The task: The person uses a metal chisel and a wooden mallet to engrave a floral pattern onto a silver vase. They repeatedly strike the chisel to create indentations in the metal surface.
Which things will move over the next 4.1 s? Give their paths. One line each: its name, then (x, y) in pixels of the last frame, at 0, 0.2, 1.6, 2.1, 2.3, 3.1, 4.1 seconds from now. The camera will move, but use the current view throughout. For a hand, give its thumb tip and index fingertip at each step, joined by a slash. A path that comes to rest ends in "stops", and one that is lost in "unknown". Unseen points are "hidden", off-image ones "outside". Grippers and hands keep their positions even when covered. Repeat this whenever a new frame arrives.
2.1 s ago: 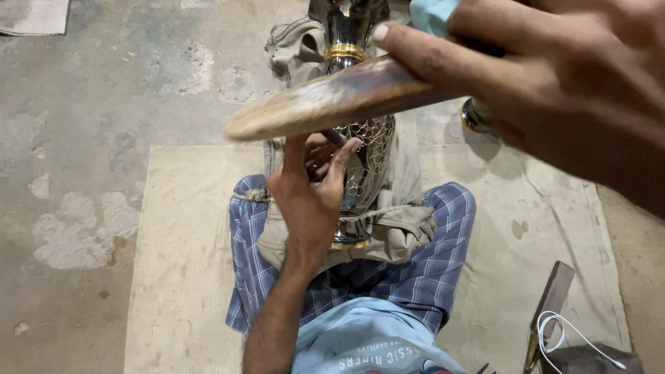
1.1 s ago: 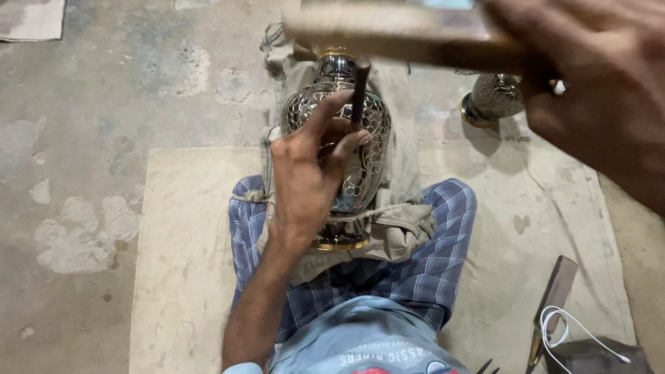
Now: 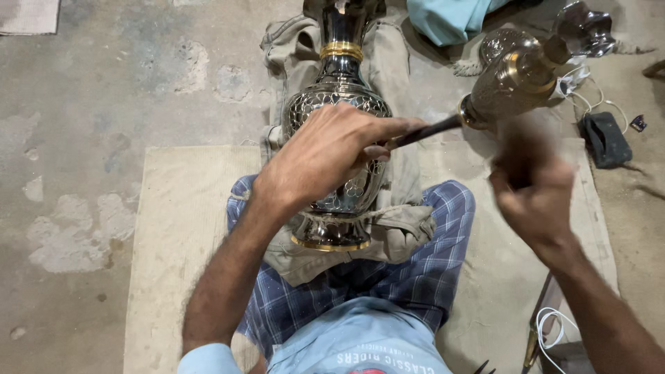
wooden mallet stick: (523, 151) (501, 102) (379, 65) (356, 113) (336, 86) (443, 70) (471, 129)
dark metal chisel: (418, 134) (362, 101) (344, 125) (338, 153) (333, 145) (382, 115) (398, 115)
left hand: (371, 146)/(406, 121) (359, 126)/(360, 71) (353, 138)/(333, 97) (344, 155)/(312, 127) (344, 151)/(314, 124) (370, 143)/(378, 102) (375, 145)/(404, 102)
right hand: (501, 161)/(510, 131) (505, 164)/(518, 106) (491, 66)/(462, 25) (455, 102)/(400, 49) (467, 107)/(421, 32) (527, 111)/(515, 55) (485, 186)/(499, 145)

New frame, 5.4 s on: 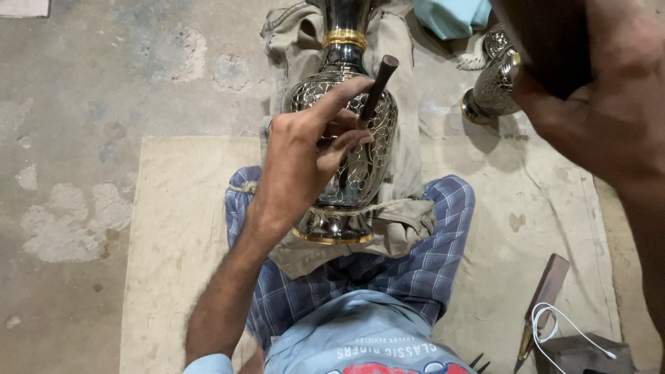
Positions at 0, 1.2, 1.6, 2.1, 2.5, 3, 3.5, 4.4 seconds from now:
wooden mallet stick: (540, 36) (311, 52) (370, 73) (441, 71) (468, 115) (468, 133) (456, 119) (536, 35)
dark metal chisel: (373, 100) (330, 134) (346, 130) (390, 119) (408, 137) (405, 146) (380, 109) (373, 114)
left hand: (359, 130)/(367, 82) (347, 150)/(315, 111) (352, 144)/(339, 113) (374, 149)/(389, 106) (376, 165)/(404, 124) (362, 156)/(406, 137) (360, 145)/(381, 96) (363, 147)/(366, 100)
right hand: (524, 75)/(519, 11) (476, 92)/(431, 3) (480, 105)/(453, 25) (502, 126)/(511, 78) (492, 168)/(513, 135) (471, 192)/(487, 159) (500, 168)/(496, 111) (525, 95)/(522, 22)

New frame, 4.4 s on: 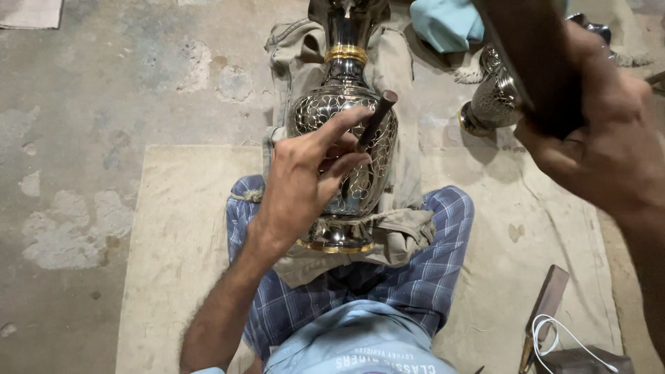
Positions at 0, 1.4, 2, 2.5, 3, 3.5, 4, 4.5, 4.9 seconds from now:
wooden mallet stick: (530, 52) (366, 88) (514, 94) (462, 145) (448, 154) (533, 99) (465, 85) (412, 77) (299, 80)
dark metal chisel: (373, 126) (342, 145) (377, 140) (398, 154) (369, 130) (383, 134) (368, 135) (350, 136) (327, 152)
left hand: (363, 157)/(367, 112) (348, 157)/(331, 126) (364, 168)/(373, 126) (372, 179)/(399, 143) (356, 161)/(368, 118) (363, 167)/(383, 124) (361, 162)/(362, 119) (353, 160)/(346, 126) (342, 169)/(316, 138)
right hand: (521, 109)/(516, 40) (476, 125)/(449, 52) (498, 135)/(511, 86) (492, 191)/(508, 156) (486, 200)/(487, 150) (534, 157)/(555, 95) (529, 122)/(529, 52) (497, 116)/(483, 43) (471, 125)/(431, 52)

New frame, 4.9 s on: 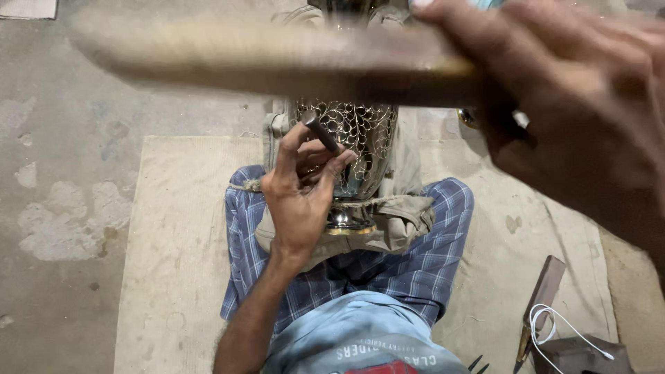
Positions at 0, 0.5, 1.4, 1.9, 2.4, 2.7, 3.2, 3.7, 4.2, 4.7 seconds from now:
wooden mallet stick: (301, 62) (384, 47) (466, 113) (532, 209) (497, 141) (441, 139) (463, 82) (444, 38) (389, 89) (359, 109)
dark metal chisel: (327, 139) (342, 133) (386, 136) (406, 173) (374, 136) (367, 128) (366, 130) (345, 134) (324, 156) (326, 164)
left hand: (342, 157)/(316, 125) (347, 151)/(335, 119) (364, 169)/(384, 127) (361, 162)/(400, 161) (362, 157)/(385, 114) (350, 158)/(366, 113) (351, 157)/(361, 119) (349, 158)/(340, 117) (343, 168)/(313, 134) (340, 172)/(313, 146)
right hand: (472, 107)/(433, 31) (502, 102)/(481, 31) (503, 147)/(520, 115) (473, 197)/(493, 185) (474, 192)/(490, 169) (479, 189)/(477, 138) (541, 121)/(538, 67) (506, 92)/(490, 30) (500, 120)/(471, 53) (494, 112)/(452, 42)

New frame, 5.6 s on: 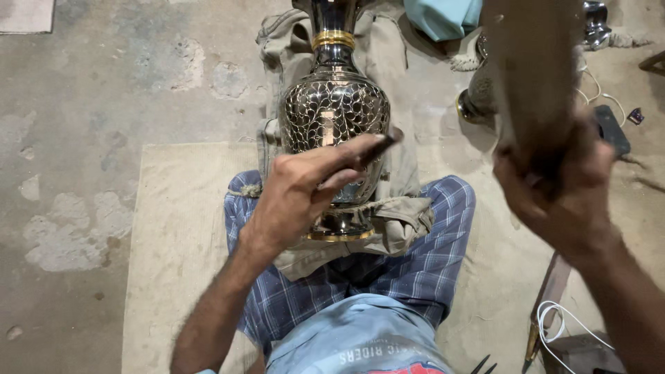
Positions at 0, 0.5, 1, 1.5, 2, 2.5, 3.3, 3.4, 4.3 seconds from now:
wooden mallet stick: (532, 78) (506, 180) (465, 189) (425, 118) (355, 58) (360, 59) (518, 211) (475, 234) (437, 144)
dark metal chisel: (374, 152) (401, 168) (406, 190) (337, 150) (336, 153) (325, 159) (408, 189) (407, 192) (343, 159)
left hand: (358, 170)/(375, 140) (357, 165)/(396, 159) (359, 181)/(407, 178) (338, 173)/(328, 134) (338, 173)/(328, 136) (335, 175)/(315, 139) (368, 176)/(406, 177) (366, 173)/(416, 176) (343, 176)/(337, 137)
right hand: (500, 145)/(508, 99) (478, 187)/(499, 170) (481, 191)/(492, 175) (489, 159)/(477, 111) (477, 110)/(445, 44) (476, 124)/(446, 54) (457, 219)/(477, 205) (444, 237)/(459, 222) (466, 204)/(480, 154)

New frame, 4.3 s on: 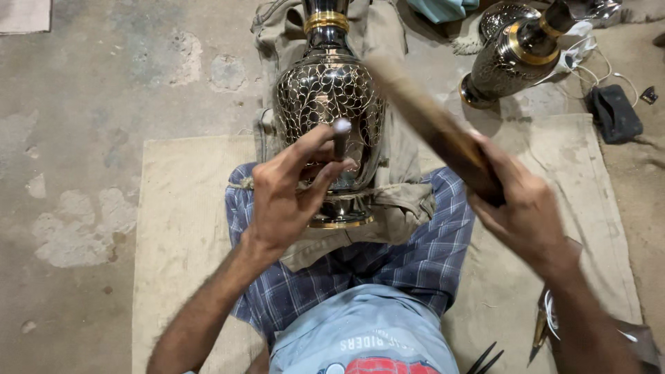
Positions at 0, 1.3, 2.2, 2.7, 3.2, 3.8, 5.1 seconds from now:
wooden mallet stick: (439, 130) (414, 70) (522, 196) (472, 156) (400, 86) (264, 126) (533, 210)
dark metal chisel: (341, 148) (347, 151) (402, 171) (367, 153) (319, 162) (322, 170) (411, 181)
left hand: (342, 164)/(334, 125) (345, 169)/(343, 137) (350, 174)/(397, 160) (355, 167)/(372, 138) (327, 175)/(307, 146) (325, 176)/(305, 153) (376, 177)/(413, 168)
right hand: (469, 191)/(483, 138) (479, 150)/(494, 69) (469, 214)/(489, 201) (454, 206)/(488, 174) (485, 135)/(494, 70) (426, 141)/(377, 69) (457, 210)/(489, 197)

